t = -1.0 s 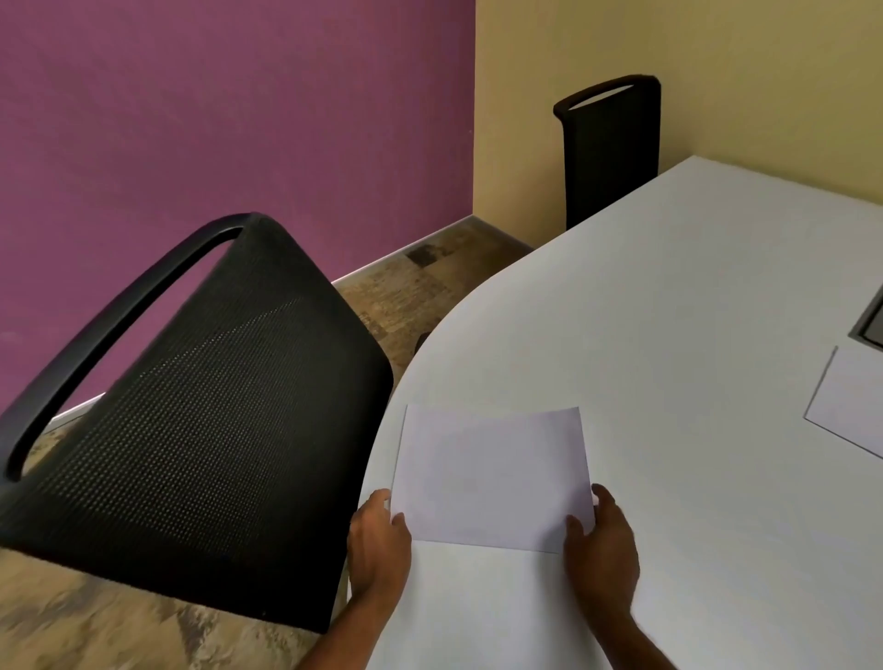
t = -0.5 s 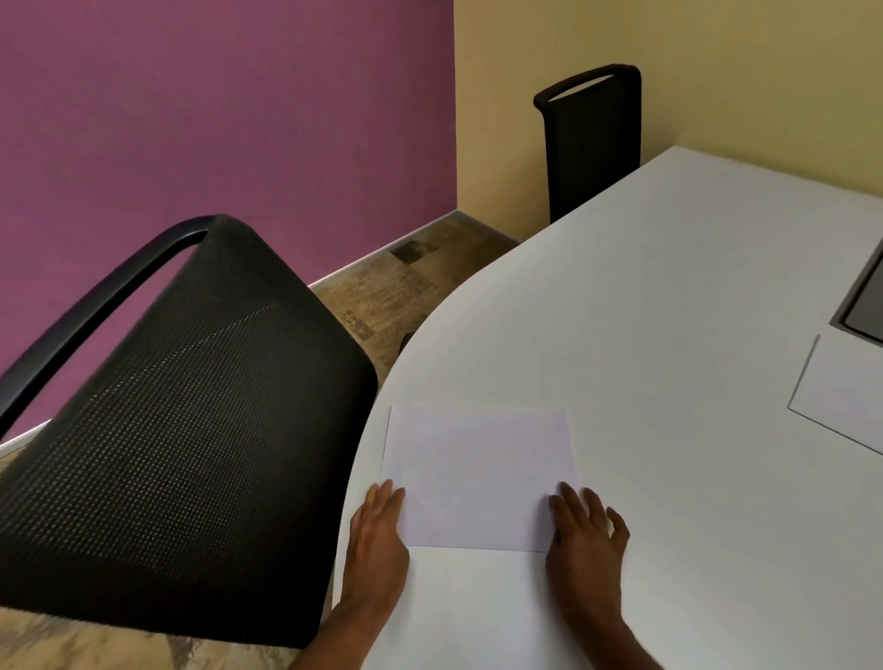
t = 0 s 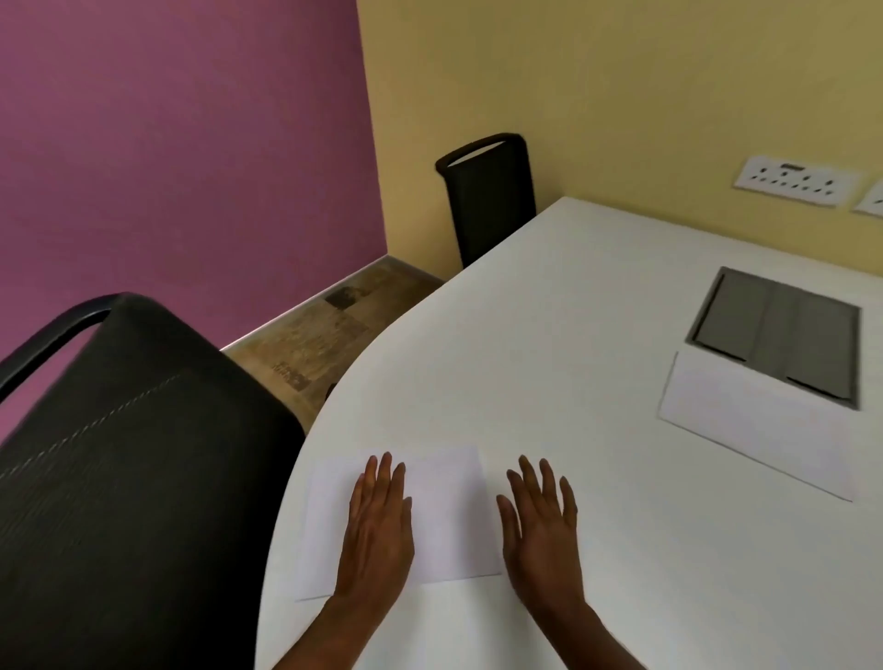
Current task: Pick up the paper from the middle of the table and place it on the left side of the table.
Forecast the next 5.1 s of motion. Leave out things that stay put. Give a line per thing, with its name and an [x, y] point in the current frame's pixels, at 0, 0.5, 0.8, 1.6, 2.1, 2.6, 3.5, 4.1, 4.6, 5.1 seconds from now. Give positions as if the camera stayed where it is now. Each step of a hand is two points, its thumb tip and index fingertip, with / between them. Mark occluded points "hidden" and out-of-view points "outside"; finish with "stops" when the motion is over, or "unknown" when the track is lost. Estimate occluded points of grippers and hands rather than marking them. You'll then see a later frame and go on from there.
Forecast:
white paper sheet: [759, 419] [759, 419] [759, 419] [759, 419] [759, 419] [768, 416] [804, 403] [495, 352] [59, 307] outside
left hand: [408, 501]/[402, 470] [654, 441]/[621, 380] [790, 430]/[756, 364] [784, 428]/[745, 389] [700, 446]/[686, 420] [691, 431]/[683, 409] [667, 411]/[662, 387] [220, 416]/[234, 377] outside outside
right hand: [508, 502]/[509, 480] [756, 466]/[768, 426] outside outside [847, 489]/[875, 489] [832, 489]/[836, 482] outside [696, 572]/[736, 532] [61, 547]/[131, 482] outside/[38, 321]

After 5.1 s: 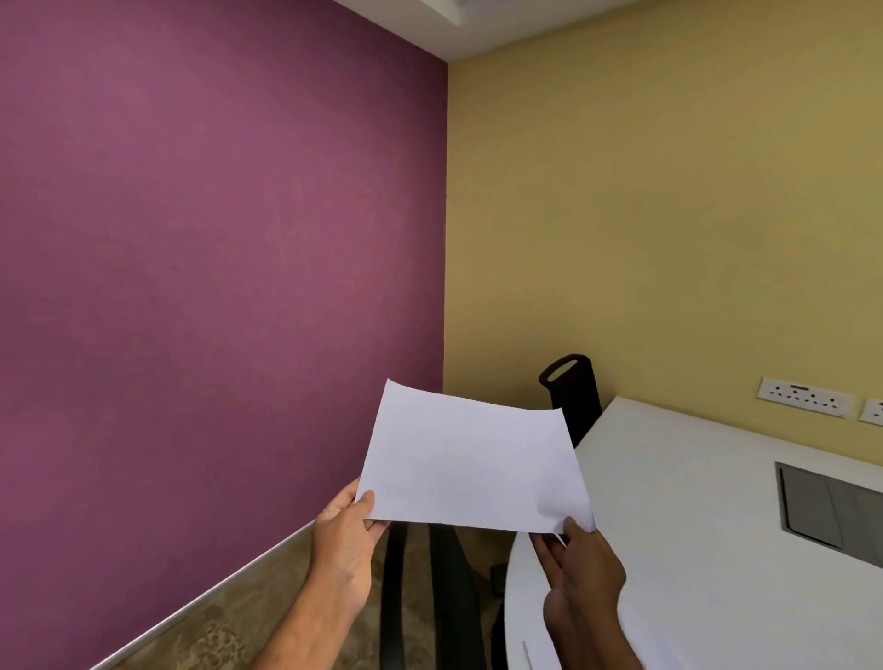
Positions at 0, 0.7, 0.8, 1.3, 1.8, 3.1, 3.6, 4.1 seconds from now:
white paper sheet: [473, 460] [390, 396] [402, 389] [462, 358] [497, 336] [626, 399] [630, 420] [631, 422]
left hand: [372, 497]/[374, 476] [328, 418]/[332, 407] [345, 409]/[348, 399] [421, 371]/[424, 367] [475, 353]/[480, 349] [592, 421]/[600, 415] [595, 439]/[596, 434] [598, 445]/[596, 436]
right hand: [560, 523]/[568, 514] [439, 440]/[451, 443] [447, 432]/[459, 434] [494, 400]/[507, 403] [527, 386]/[542, 388] [660, 450]/[663, 447] [666, 466]/[659, 465] [664, 466]/[679, 466]

